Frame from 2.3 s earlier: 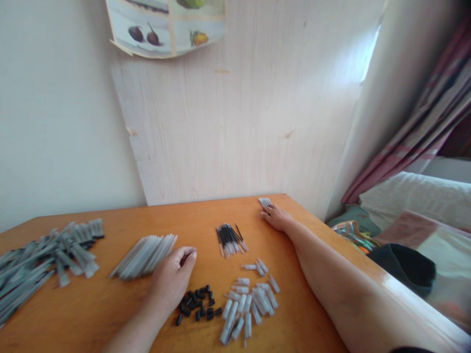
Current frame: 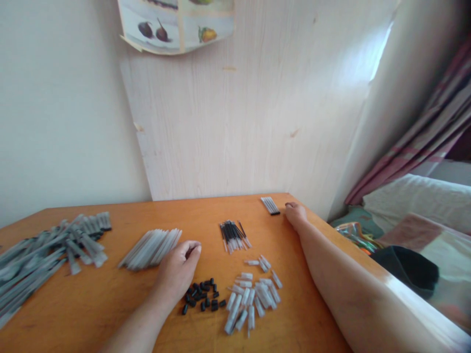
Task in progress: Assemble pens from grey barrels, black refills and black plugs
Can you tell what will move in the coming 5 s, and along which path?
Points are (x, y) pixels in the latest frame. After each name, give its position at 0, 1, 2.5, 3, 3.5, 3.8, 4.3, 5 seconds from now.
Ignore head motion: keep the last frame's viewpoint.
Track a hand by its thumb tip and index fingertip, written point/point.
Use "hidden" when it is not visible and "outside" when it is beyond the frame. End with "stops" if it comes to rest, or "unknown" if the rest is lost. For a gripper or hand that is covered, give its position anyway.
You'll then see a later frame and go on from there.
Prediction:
grey pen barrel: hidden hidden hidden (172, 246) (189, 243) (190, 243) (190, 245) (211, 238)
left hand: (201, 246)/(201, 246) (199, 248)/(203, 249) (187, 255)/(187, 253) (191, 258)/(189, 255) (189, 261)/(193, 259) (187, 260)/(190, 253) (185, 260)/(186, 255) (198, 252)/(200, 251)
right hand: (288, 206)/(283, 206) (290, 218)/(286, 214) unknown

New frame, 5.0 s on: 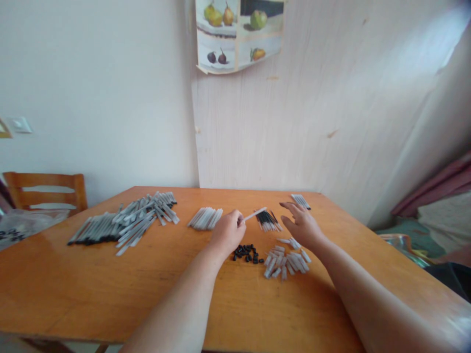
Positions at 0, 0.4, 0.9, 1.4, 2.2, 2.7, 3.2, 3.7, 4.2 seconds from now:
grey pen barrel: (252, 215) (255, 219) (243, 212) (231, 211) (231, 212) (231, 212) (233, 211) (236, 213) (237, 214)
black pen refill: hidden hidden hidden (275, 221) (275, 220) (280, 206) (265, 215) (262, 221) (263, 222)
left hand: (242, 223)/(243, 223) (252, 219)/(251, 219) (244, 210)/(246, 213) (235, 206)/(234, 211) (234, 206)/(233, 212) (235, 208)/(236, 209) (234, 216)/(239, 212) (231, 218)/(239, 214) (232, 220)/(241, 216)
right hand: (285, 217)/(281, 205) (275, 222)/(268, 218) (275, 220)/(271, 222) (282, 227)/(285, 230) (284, 228)/(286, 231) (291, 218)/(292, 222) (283, 226)/(285, 230) (281, 230)/(282, 234) (282, 232)/(283, 235)

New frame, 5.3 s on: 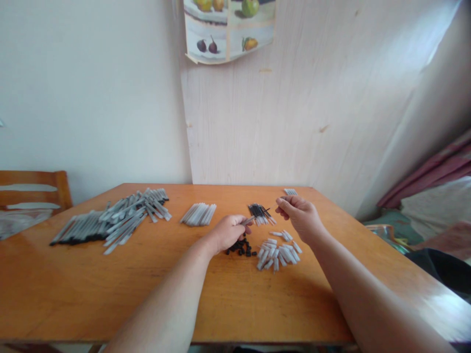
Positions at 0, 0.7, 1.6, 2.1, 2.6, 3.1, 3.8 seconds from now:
grey pen barrel: (247, 223) (243, 217) (239, 216) (240, 215) (240, 214) (249, 221) (251, 224)
black pen plug: hidden hidden hidden hidden (252, 243) (259, 219) (259, 218)
left hand: (244, 231)/(254, 228) (242, 230)/(251, 221) (243, 215)/(247, 218) (243, 215)/(247, 219) (243, 216)/(247, 219) (251, 219)/(254, 227) (256, 224)/(256, 232)
right hand: (279, 200)/(278, 206) (273, 208)/(269, 211) (260, 241)/(254, 243) (255, 247)/(250, 249) (256, 247)/(255, 248) (262, 222)/(263, 221) (262, 221)/(261, 219)

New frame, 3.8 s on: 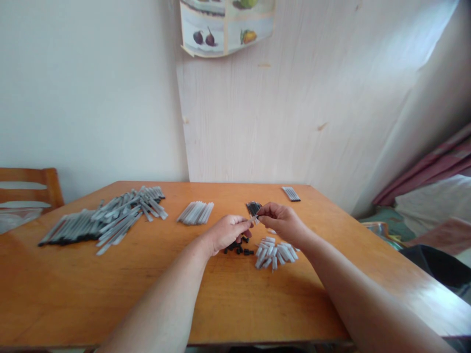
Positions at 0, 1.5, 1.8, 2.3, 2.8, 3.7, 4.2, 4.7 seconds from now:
right hand: (260, 219)/(259, 217) (260, 223)/(257, 221) (260, 224)/(258, 223) (259, 222)/(261, 228) (258, 215)/(264, 232) (258, 215)/(263, 229) (258, 219)/(259, 222) (259, 215)/(264, 231)

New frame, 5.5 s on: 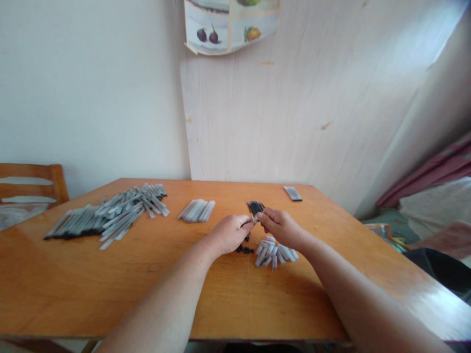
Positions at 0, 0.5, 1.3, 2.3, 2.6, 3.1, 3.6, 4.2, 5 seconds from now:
grey pen barrel: (251, 223) (251, 221) (252, 217) (254, 217) (254, 218) (255, 218) (246, 207) (234, 206) (231, 202)
black pen plug: (258, 216) (259, 214) (264, 210) (265, 207) (265, 209) (266, 209) (253, 195) (234, 186) (218, 187)
translucent pen cap: hidden hidden hidden hidden hidden hidden (276, 232) (274, 231) (251, 227)
left hand: (256, 223)/(254, 233) (255, 221)/(255, 232) (253, 220)/(253, 229) (255, 222)/(255, 229) (255, 224)/(254, 231) (254, 226)/(254, 232) (247, 214)/(247, 216) (240, 205)/(238, 208) (237, 201)/(234, 203)
right hand: (259, 216)/(263, 227) (262, 215)/(261, 222) (268, 208)/(269, 217) (268, 205)/(268, 212) (268, 206)/(269, 213) (268, 207)/(270, 214) (275, 218)/(276, 221) (278, 231)/(276, 231) (251, 226)/(252, 232)

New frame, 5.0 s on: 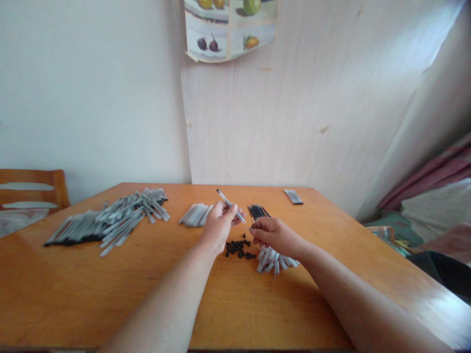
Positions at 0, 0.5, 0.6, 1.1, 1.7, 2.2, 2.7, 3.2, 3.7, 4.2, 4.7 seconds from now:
grey pen barrel: (232, 207) (235, 209) (236, 209) (235, 211) (234, 211) (235, 212) (236, 212) (234, 209) (252, 216) (255, 216) (277, 203)
translucent pen cap: (252, 231) (252, 228) (252, 229) (252, 224) (250, 223) (250, 222) (251, 222) (247, 222) (253, 211) (258, 201) (262, 193)
left hand: (238, 206)/(234, 207) (242, 208)/(238, 209) (243, 209)/(239, 210) (242, 209)/(240, 213) (242, 210)/(239, 213) (243, 211)/(239, 214) (244, 211)/(242, 213) (242, 208)/(238, 210) (247, 220)/(250, 218) (241, 218)/(243, 205) (232, 213)/(233, 213)
right hand: (252, 231)/(253, 237) (250, 230)/(252, 234) (251, 229)/(252, 233) (254, 228)/(253, 230) (254, 227)/(252, 229) (255, 227)/(253, 230) (256, 226)/(254, 230) (259, 219)/(258, 224) (265, 212)/(266, 221) (267, 220)/(269, 223) (285, 208)/(286, 213)

